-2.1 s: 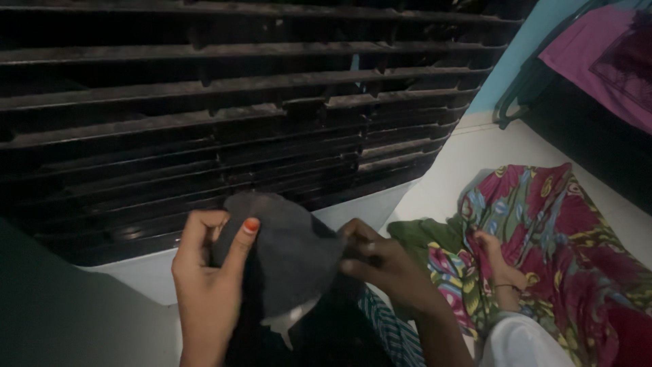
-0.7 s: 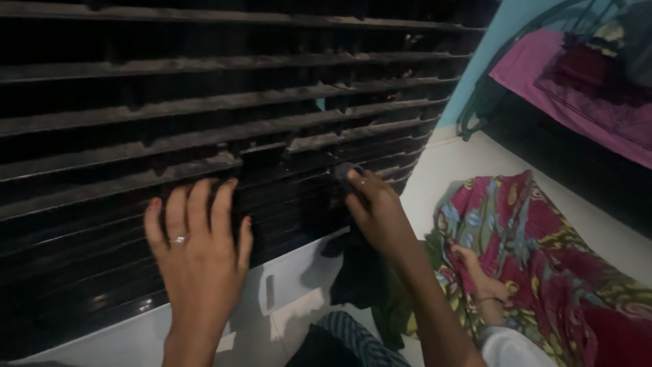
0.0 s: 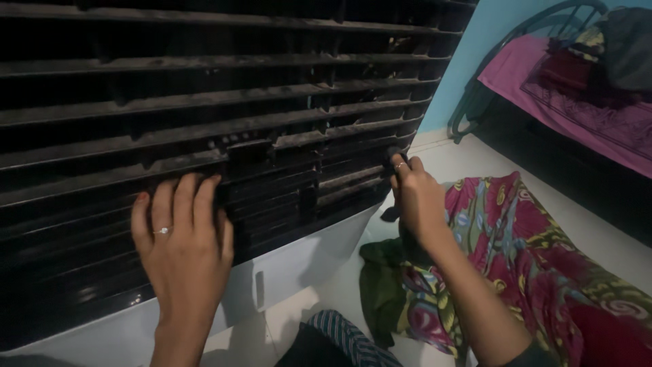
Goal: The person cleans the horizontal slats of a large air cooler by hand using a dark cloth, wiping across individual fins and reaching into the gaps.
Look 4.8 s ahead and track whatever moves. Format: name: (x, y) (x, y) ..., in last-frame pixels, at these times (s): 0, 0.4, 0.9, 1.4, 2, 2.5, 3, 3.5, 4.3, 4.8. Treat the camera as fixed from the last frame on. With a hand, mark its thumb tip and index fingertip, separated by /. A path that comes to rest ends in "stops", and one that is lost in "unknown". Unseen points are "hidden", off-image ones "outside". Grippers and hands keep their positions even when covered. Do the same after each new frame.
dark cleaning cloth: (399, 209) (394, 244) (403, 222) (370, 247) (400, 235) (391, 234) (406, 232) (379, 242) (324, 259) (344, 265)
right hand: (395, 178)/(396, 156) (414, 171)/(420, 157) (408, 166)/(414, 153) (379, 174)/(382, 156) (397, 167)/(404, 152) (409, 164)/(415, 150) (412, 164)/(416, 147) (386, 174)/(391, 155) (331, 201)/(324, 193) (328, 209)/(331, 184)

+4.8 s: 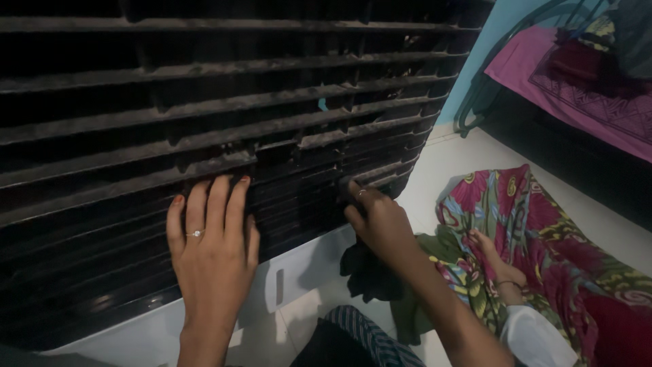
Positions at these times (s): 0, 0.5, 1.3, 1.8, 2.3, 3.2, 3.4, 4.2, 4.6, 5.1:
dark cleaning cloth: (367, 265) (363, 269) (389, 255) (400, 242) (378, 258) (348, 263) (343, 263) (343, 266) (359, 261) (349, 262)
right hand: (349, 209)/(352, 184) (356, 206)/(358, 182) (384, 186)/(387, 166) (404, 178)/(412, 161) (378, 189)/(383, 174) (354, 191)/(348, 186) (349, 196)/(342, 189) (344, 208)/(352, 179) (357, 210)/(361, 183) (346, 208)/(352, 183)

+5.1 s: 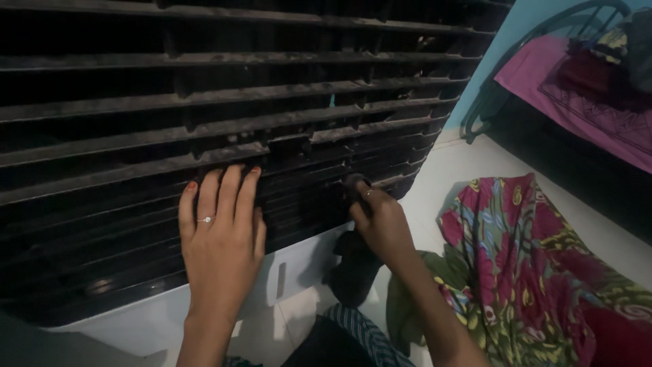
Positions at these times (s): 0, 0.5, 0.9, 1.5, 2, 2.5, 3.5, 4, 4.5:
dark cleaning cloth: (356, 260) (371, 258) (358, 257) (358, 255) (359, 261) (360, 263) (357, 261) (365, 264) (353, 262)
right hand: (355, 206)/(362, 182) (367, 199)/(374, 175) (358, 206)/(361, 181) (367, 198)/(364, 186) (359, 198)/(356, 180) (365, 202)/(366, 186) (356, 191)/(358, 184) (364, 189)/(359, 195) (358, 187)/(361, 176)

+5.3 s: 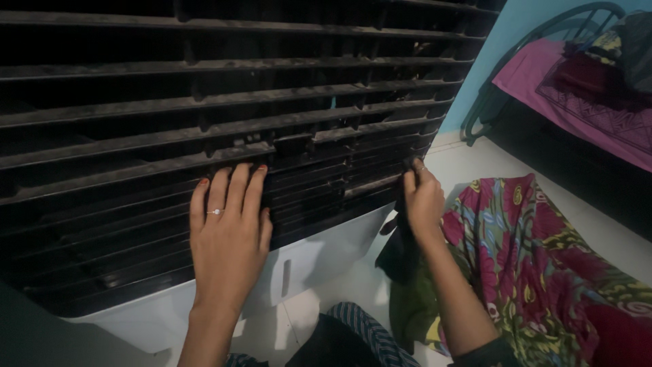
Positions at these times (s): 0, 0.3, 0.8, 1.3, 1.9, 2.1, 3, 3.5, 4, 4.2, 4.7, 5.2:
dark cleaning cloth: (400, 240) (396, 244) (404, 240) (404, 240) (413, 234) (408, 240) (361, 264) (359, 267) (358, 264) (355, 263) stops
right hand: (410, 173)/(416, 161) (411, 175)/(418, 166) (417, 173)/(422, 163) (422, 170)/(428, 161) (428, 167)/(434, 159) (423, 171)/(429, 166) (364, 203)/(377, 188) (351, 212)/(359, 190) (353, 209)/(351, 194) (351, 210)/(352, 195) (356, 213)/(358, 197) (350, 208)/(355, 188)

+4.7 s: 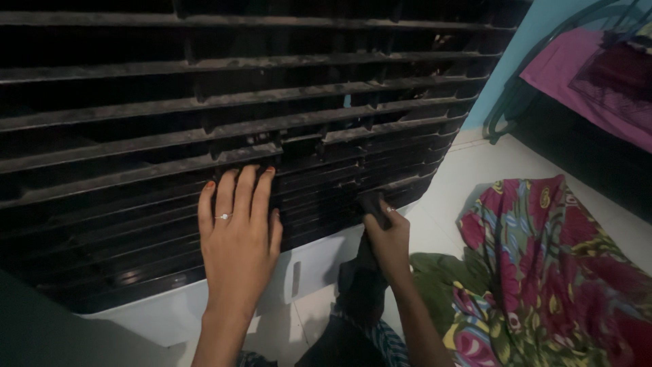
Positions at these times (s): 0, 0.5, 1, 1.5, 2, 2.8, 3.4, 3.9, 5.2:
dark cleaning cloth: (363, 270) (362, 267) (372, 267) (371, 271) (361, 274) (397, 263) (376, 272) (369, 276) (364, 267)
right hand: (367, 216)/(370, 199) (360, 211)/(367, 190) (373, 206)/(371, 194) (369, 215)/(373, 195) (362, 224)/(364, 201) (398, 206)/(401, 182) (367, 223)/(370, 195) (362, 225)/(370, 199) (358, 212)/(364, 195)

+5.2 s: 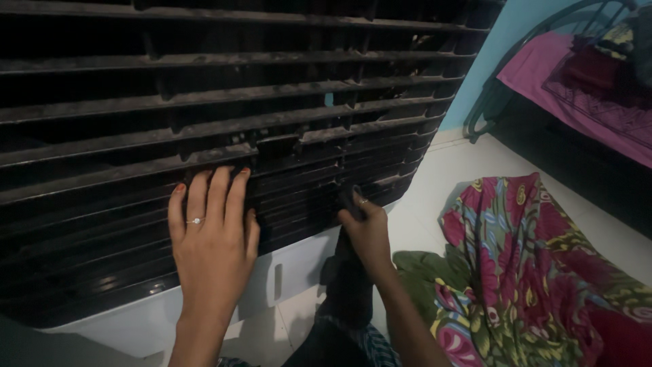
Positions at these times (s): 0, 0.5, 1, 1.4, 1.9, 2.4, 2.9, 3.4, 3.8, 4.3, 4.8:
dark cleaning cloth: (349, 267) (357, 269) (361, 275) (354, 270) (402, 255) (380, 266) (400, 251) (414, 246) (413, 240) (388, 260) (402, 249)
right hand: (343, 212)/(348, 195) (351, 210)/(358, 190) (352, 222)/(357, 197) (358, 217)/(364, 198) (401, 193)/(405, 182) (399, 201)/(400, 186) (406, 197)/(412, 182) (425, 186)/(432, 170) (420, 187)/(425, 170) (397, 197)/(401, 178) (409, 187)/(414, 173)

